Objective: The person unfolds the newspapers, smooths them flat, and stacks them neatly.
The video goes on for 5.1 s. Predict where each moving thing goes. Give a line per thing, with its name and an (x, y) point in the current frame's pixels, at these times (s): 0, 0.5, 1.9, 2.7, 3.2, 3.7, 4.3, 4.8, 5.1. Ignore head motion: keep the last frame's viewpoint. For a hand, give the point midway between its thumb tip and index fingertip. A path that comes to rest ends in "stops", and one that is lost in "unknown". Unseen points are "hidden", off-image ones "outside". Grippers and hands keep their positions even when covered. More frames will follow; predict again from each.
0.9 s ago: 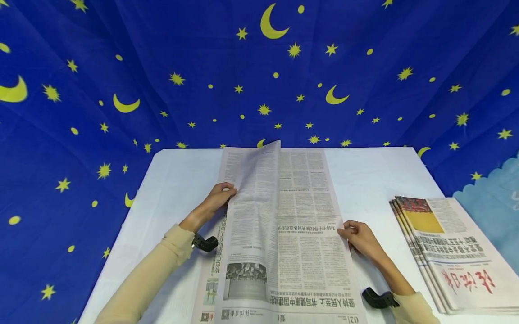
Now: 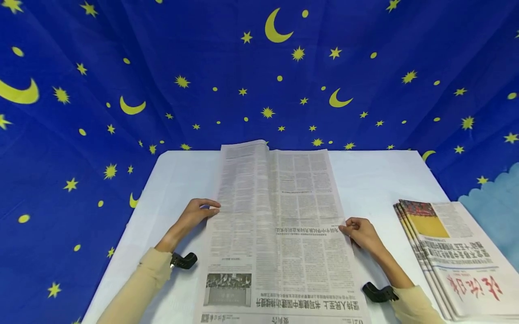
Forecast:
large unfolded newspaper: (272, 227) (263, 225) (249, 223) (253, 223) (256, 223) stops
left hand: (217, 208) (202, 212) (162, 217) (146, 219) (137, 220) (134, 220) (132, 219) (165, 213) (198, 203)
right hand: (341, 229) (346, 230) (366, 229) (379, 230) (386, 229) (390, 229) (389, 231) (396, 230) (407, 234)

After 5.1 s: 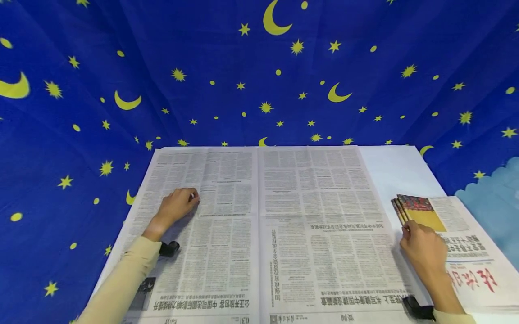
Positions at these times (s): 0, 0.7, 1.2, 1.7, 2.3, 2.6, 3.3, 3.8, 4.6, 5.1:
newspaper with red masthead: (459, 248) (460, 249) (460, 249) (453, 251) (409, 251) (390, 254) (376, 254) (364, 254) (318, 256) (296, 253)
left hand: (196, 200) (284, 196) (325, 210) (348, 218) (347, 218) (344, 211) (337, 211) (326, 210) (287, 209) (265, 207)
right hand: (406, 229) (422, 239) (431, 250) (424, 255) (397, 260) (376, 264) (356, 268) (336, 264) (325, 256) (317, 251)

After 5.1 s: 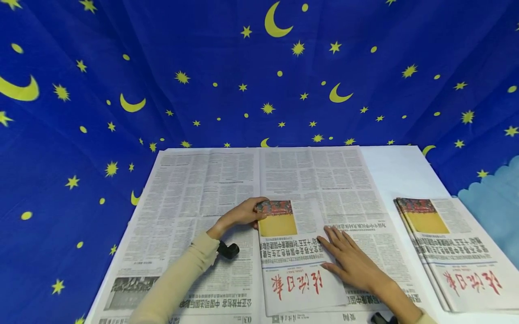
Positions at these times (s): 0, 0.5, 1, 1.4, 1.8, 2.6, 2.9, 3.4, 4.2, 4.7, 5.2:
newspaper with red masthead: (298, 252) (295, 252) (292, 251) (291, 251) (291, 254) (270, 255) (267, 258) (267, 259) (272, 255) stops
left hand: (267, 207) (263, 208) (260, 211) (261, 214) (263, 209) (243, 198) (223, 215) (209, 221) (210, 220) (209, 223) (211, 227)
right hand: (319, 250) (316, 251) (326, 237) (321, 242) (316, 247) (318, 250) (324, 249) (327, 249) (332, 248) (334, 248) unknown

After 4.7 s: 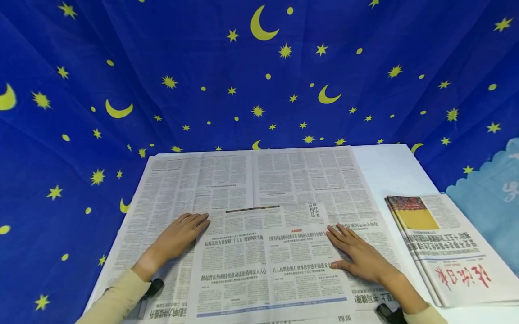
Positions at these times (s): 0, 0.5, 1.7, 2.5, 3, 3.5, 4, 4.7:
newspaper with red masthead: (266, 257) (267, 257) (266, 254) (270, 232) (271, 223) stops
left hand: (201, 228) (203, 231) (210, 231) (203, 210) (209, 209) (207, 212) (213, 211) (212, 215)

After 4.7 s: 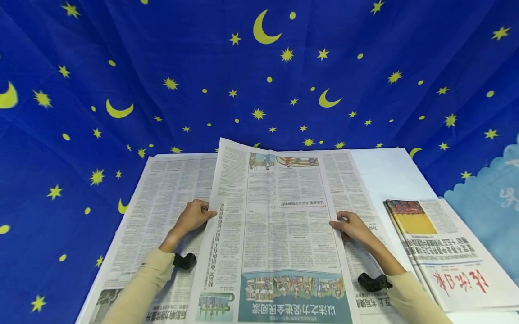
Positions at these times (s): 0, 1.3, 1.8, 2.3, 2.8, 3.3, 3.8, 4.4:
left hand: (211, 216) (206, 219) (246, 207) (295, 195) (314, 201) (320, 203) stops
right hand: (329, 222) (332, 235) stops

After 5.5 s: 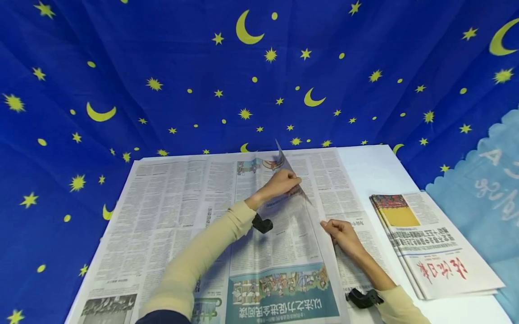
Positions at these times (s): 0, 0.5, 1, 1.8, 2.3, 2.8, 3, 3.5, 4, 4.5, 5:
newspaper with red masthead: (266, 232) (267, 234) (266, 233) (258, 233) (250, 235) (240, 233) (238, 234) (233, 232) (233, 231) (233, 229) (240, 225)
left hand: (293, 185) (256, 179) (211, 187) (180, 205) (180, 211) (175, 215) (170, 215) (156, 212) (147, 215) (128, 221) (126, 219)
right hand: (324, 231) (323, 229) (328, 227) (328, 224) (327, 223) (329, 223) (330, 222) (335, 220) (344, 217) (355, 217) (363, 217)

